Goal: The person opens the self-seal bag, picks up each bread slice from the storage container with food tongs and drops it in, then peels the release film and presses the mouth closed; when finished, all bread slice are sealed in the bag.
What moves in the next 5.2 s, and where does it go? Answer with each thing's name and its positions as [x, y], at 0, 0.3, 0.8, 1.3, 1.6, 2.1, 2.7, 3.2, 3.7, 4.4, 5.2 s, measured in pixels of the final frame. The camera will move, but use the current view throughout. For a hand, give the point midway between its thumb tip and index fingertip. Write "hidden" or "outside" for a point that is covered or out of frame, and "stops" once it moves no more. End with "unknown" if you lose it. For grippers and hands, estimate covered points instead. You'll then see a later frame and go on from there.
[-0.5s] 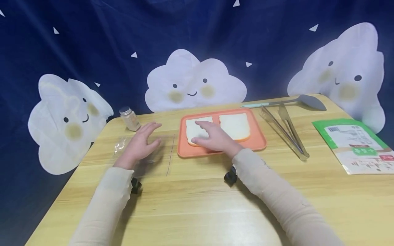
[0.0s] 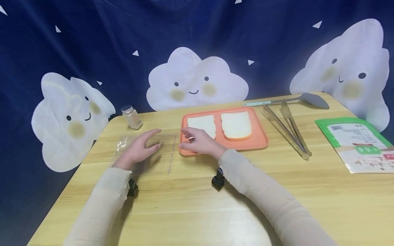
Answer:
left hand: [158, 138] [156, 140] [155, 146] [158, 151] [158, 153] [158, 154] [158, 154] [153, 150] [146, 141] [142, 144] [139, 154]
right hand: [179, 138] [173, 142] [165, 146] [166, 149] [166, 153] [167, 155] [168, 156] [169, 157] [167, 156] stops

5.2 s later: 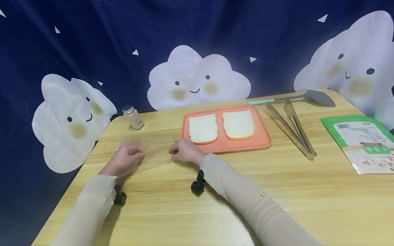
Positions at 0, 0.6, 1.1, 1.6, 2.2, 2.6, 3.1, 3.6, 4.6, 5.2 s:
left hand: [140, 155] [138, 145] [137, 145] [135, 150] [131, 156] [128, 152] [130, 147] [129, 147] [132, 151] [133, 151]
right hand: [167, 156] [169, 156] [173, 157] [168, 157] [168, 156] [168, 156] [169, 155] [169, 157] [167, 152] [181, 133]

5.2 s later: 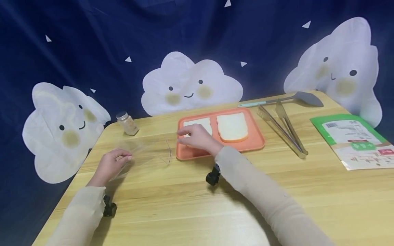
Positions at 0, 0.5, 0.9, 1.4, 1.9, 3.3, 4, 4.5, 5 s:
metal food tongs: [286, 131] [286, 131] [286, 131] [286, 131] [284, 131] [270, 125] [248, 126] [232, 133] [224, 143]
right hand: [176, 137] [213, 124] [249, 116] [282, 117] [286, 121] [271, 125] [248, 129] [232, 134] [222, 143]

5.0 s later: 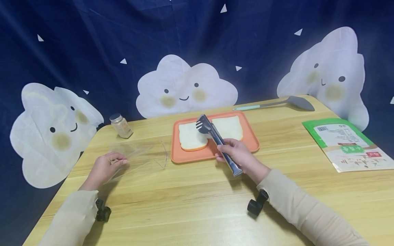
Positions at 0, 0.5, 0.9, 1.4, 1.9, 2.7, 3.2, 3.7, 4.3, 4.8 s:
metal food tongs: [220, 145] [212, 151] [207, 155] [201, 159] [197, 166] [193, 174] [194, 172] [196, 172] [199, 175] [200, 170]
right hand: [218, 145] [210, 154] [204, 161] [198, 164] [194, 170] [189, 177] [189, 176] [192, 175] [196, 172] [197, 170]

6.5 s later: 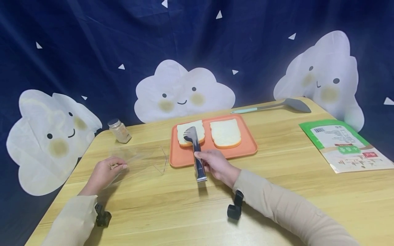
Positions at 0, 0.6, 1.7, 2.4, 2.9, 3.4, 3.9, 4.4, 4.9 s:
metal food tongs: [197, 153] [195, 147] [193, 143] [193, 141] [193, 143] [193, 143] [199, 142] [205, 144] [206, 147]
white bread slice: [191, 133] [190, 133] [191, 132] [190, 132] [191, 132] [186, 130] [184, 131] [188, 138] [188, 144]
right hand: [194, 156] [192, 151] [191, 147] [189, 143] [190, 143] [189, 144] [198, 146] [208, 148] [211, 151]

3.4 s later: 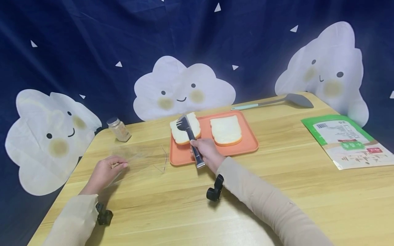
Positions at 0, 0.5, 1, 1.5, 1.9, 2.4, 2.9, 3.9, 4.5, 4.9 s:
metal food tongs: [193, 141] [199, 140] [205, 142] [206, 145] [205, 150] [206, 151] [201, 149] [195, 154] [194, 157] [192, 158]
white bread slice: [185, 128] [184, 129] [188, 137] [188, 142] [185, 148] [186, 148] [181, 146] [177, 151] [175, 155] [172, 158]
right hand: [189, 142] [198, 144] [208, 146] [211, 150] [210, 154] [212, 155] [206, 153] [199, 158] [198, 161] [196, 161]

